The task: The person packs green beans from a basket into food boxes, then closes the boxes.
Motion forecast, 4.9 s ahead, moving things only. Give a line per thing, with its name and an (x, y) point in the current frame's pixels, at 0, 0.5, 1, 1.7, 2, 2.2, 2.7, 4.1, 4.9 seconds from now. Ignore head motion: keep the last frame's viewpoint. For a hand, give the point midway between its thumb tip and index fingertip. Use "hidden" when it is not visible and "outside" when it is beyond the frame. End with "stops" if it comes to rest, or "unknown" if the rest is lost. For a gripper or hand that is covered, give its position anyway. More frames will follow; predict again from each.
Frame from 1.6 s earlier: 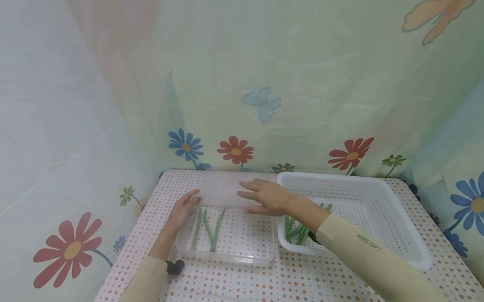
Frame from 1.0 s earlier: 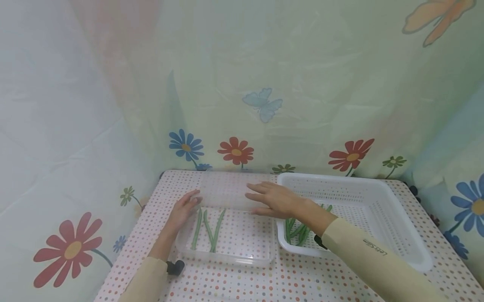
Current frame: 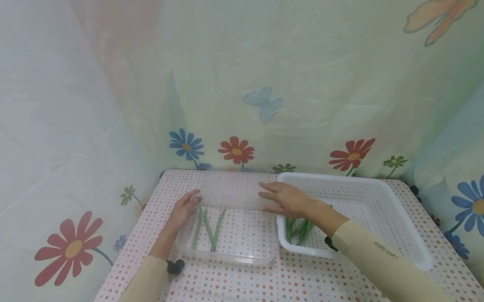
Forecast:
right hand: (271, 202) (278, 201) (284, 196) (290, 193) (291, 193) (294, 193) (300, 200) (307, 215) (306, 216)

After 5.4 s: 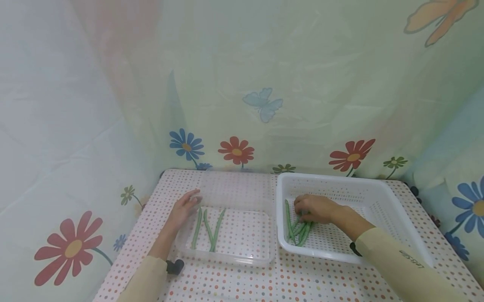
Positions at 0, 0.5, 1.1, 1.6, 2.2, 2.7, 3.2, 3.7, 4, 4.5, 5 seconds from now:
green bean: (295, 222) (295, 221) (295, 220) (293, 212) (288, 197) (281, 193) (277, 193) (271, 196) (264, 199) (256, 202) (254, 206)
right hand: (308, 220) (308, 218) (309, 215) (308, 206) (302, 197) (297, 190) (294, 191) (289, 192) (285, 194) (277, 196) (275, 198)

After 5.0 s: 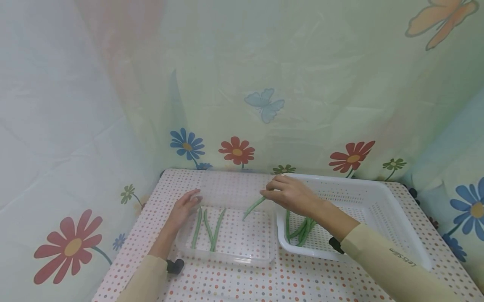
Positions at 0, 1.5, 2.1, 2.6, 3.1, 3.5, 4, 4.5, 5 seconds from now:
green bean: (255, 206) (224, 223) (218, 226) (210, 227) (206, 230) (206, 230) (211, 232) stops
right hand: (276, 198) (242, 210) (233, 214) (228, 212) (221, 219) (223, 219) (219, 220) (212, 215) (215, 209)

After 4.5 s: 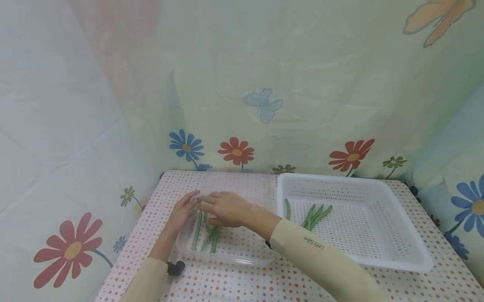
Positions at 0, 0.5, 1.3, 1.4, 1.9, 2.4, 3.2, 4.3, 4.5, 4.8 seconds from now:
green bean: (288, 211) (288, 211) (288, 211) (288, 211) (288, 211) (288, 211) (288, 211) (296, 223) stops
right hand: (212, 216) (215, 210) (245, 202) (250, 202) (266, 199) (276, 198) (295, 199) (302, 220) stops

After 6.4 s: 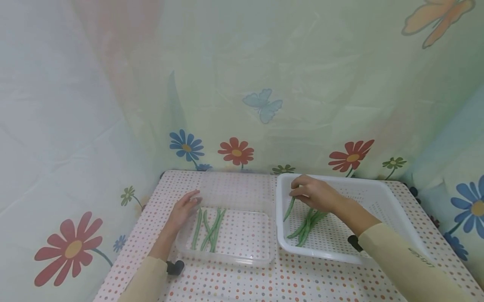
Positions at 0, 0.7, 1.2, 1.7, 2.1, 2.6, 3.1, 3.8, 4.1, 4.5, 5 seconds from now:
green bean: (291, 204) (284, 196) (262, 202) (251, 209) (240, 214) (228, 223) (218, 228) (209, 231) (208, 231) (208, 231) (201, 232)
right hand: (304, 198) (296, 191) (275, 196) (263, 200) (252, 206) (239, 214) (230, 220) (220, 222) stops

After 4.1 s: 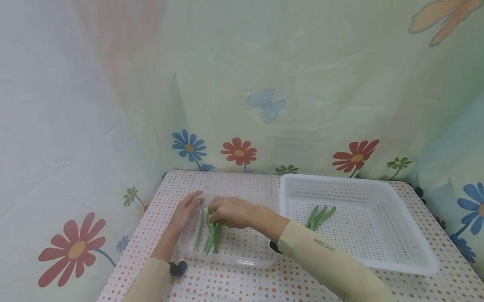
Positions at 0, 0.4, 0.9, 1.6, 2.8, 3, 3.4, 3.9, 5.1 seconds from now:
right hand: (224, 225) (223, 225) (223, 222) (241, 209) (272, 201) (276, 201) (282, 200) (289, 199) (307, 213)

